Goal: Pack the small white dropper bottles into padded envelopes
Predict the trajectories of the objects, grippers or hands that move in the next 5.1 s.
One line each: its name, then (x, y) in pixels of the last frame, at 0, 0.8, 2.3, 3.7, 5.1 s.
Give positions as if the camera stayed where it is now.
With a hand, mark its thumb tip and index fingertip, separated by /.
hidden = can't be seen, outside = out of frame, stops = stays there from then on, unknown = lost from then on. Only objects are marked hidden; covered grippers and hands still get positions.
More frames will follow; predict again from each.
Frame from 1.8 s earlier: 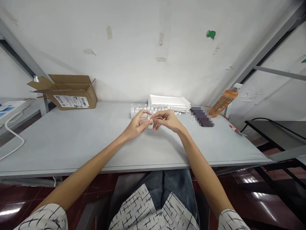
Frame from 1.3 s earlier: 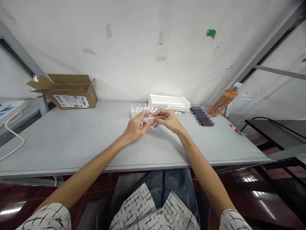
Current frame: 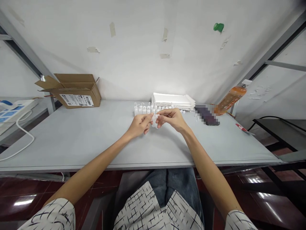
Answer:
left hand: (154, 113)/(150, 125) (155, 118)/(155, 117) (154, 118)/(155, 119) (154, 118)/(156, 114) (154, 117)/(155, 113)

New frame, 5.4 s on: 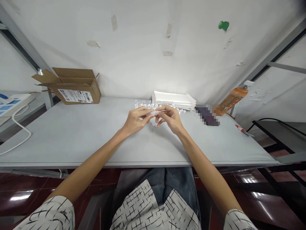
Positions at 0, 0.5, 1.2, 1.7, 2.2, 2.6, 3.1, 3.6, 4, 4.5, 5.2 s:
small white dropper bottle: (153, 113) (153, 114) (154, 114) (154, 116) (154, 113) (155, 115) (154, 116) (154, 115) (152, 113) (148, 116) (151, 123)
left hand: (155, 116)/(157, 112) (155, 115)/(157, 113) (155, 116)/(157, 112) (152, 117)/(158, 115) (156, 116)/(157, 110) (155, 117)/(158, 112) (152, 117)/(158, 116) (156, 118)/(156, 113) (155, 112)/(154, 112) (157, 115)/(152, 121) (155, 122)/(149, 126)
right hand: (158, 112)/(157, 112) (158, 115)/(157, 113) (160, 115)/(158, 113) (160, 114)/(160, 113) (160, 113)/(158, 110) (159, 115)/(157, 114) (160, 115)/(159, 115) (161, 113)/(159, 113) (160, 118)/(158, 120) (176, 108)/(174, 111) (185, 111)/(184, 112)

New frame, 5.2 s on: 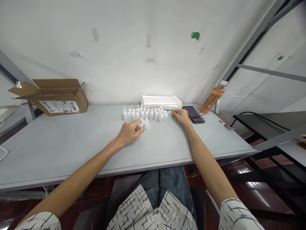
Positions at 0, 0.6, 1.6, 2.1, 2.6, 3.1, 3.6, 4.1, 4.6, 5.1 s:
small white dropper bottle: (139, 127) (143, 129) (144, 131) (145, 132) (143, 132) (144, 132) (144, 132) (144, 128) stops
white dropper cap: (172, 112) (158, 117) (147, 128) (147, 130) (148, 130) hidden hidden hidden hidden hidden
left hand: (142, 126)/(137, 130) (146, 130)/(142, 133) (147, 133)/(149, 135) (150, 133)/(148, 136) (150, 134)/(151, 134) (150, 134)/(150, 135) (152, 135)/(153, 133) (148, 128)/(148, 134) (148, 127)/(142, 133) (150, 128)/(144, 135)
right hand: (173, 112)/(172, 113) (161, 113)/(161, 115) (147, 131)/(146, 128) (144, 126)/(154, 135) (145, 131)/(147, 131) (145, 130)/(150, 134) (146, 128)/(155, 136) (149, 125)/(154, 131) (149, 123)/(154, 129) (149, 123)/(157, 131)

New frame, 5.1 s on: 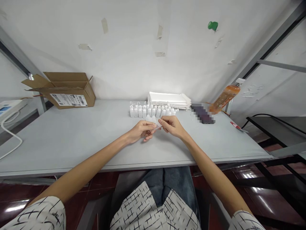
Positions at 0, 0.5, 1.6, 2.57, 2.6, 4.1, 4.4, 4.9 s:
white dropper cap: hidden hidden (153, 119) (152, 120) (152, 120) (151, 125) (152, 127) (151, 128)
left hand: (158, 126)/(151, 133) (157, 131)/(148, 134) (158, 127)/(157, 126) (155, 124)/(152, 128) (155, 124)/(152, 128) (152, 127)/(153, 130) (153, 129)/(152, 132) (152, 130)/(152, 133)
right hand: (158, 120)/(165, 129) (155, 123)/(168, 128) (160, 117)/(165, 125) (161, 115)/(160, 115) (161, 115)/(160, 115) (157, 124)/(154, 120) (157, 126)/(154, 121) (155, 128)/(157, 127)

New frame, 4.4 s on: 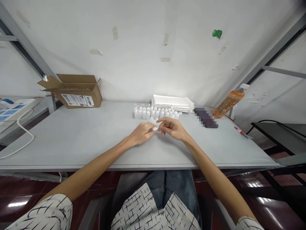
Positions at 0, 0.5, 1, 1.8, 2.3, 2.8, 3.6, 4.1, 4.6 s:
small white dropper bottle: (153, 130) (152, 131) (152, 124) (125, 100) (128, 110) (131, 112) stops
white dropper cap: (155, 129) (155, 130) (144, 118) (123, 95) (128, 108) (131, 109) stops
left hand: (156, 131)/(155, 134) (156, 132)/(155, 135) (156, 125)/(157, 122) (128, 99)/(126, 100) (130, 112)/(128, 111) (133, 114)/(131, 112) (126, 106)/(126, 102) (149, 118)/(149, 122) (160, 130)/(157, 125)
right hand: (160, 128)/(157, 123) (159, 130)/(161, 129) (166, 120)/(164, 120) (173, 113)/(170, 113) (172, 116)/(169, 116) (170, 119)/(166, 119) (162, 122)/(161, 120) (159, 125)/(158, 124) (161, 123)/(162, 123)

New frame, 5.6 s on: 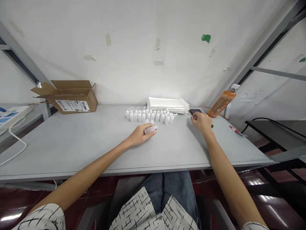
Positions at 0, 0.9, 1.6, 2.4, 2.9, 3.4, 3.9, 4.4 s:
thin translucent cap tether: (191, 119) (191, 120) (188, 119) (190, 119) (188, 115) (172, 119) (158, 123) (157, 123)
left hand: (156, 132)/(156, 132) (157, 132)/(155, 135) (158, 134)/(156, 138) (158, 136)/(156, 139) (158, 135)/(158, 135) (155, 130)/(156, 126) (155, 127)/(155, 123) (155, 127)/(155, 123)
right hand: (193, 118)/(193, 117) (193, 121)/(192, 118) (191, 121)/(187, 118) (191, 122)/(189, 119) (189, 115)/(188, 111) (176, 119)/(176, 118) (163, 123)/(162, 121) (162, 123)/(160, 119)

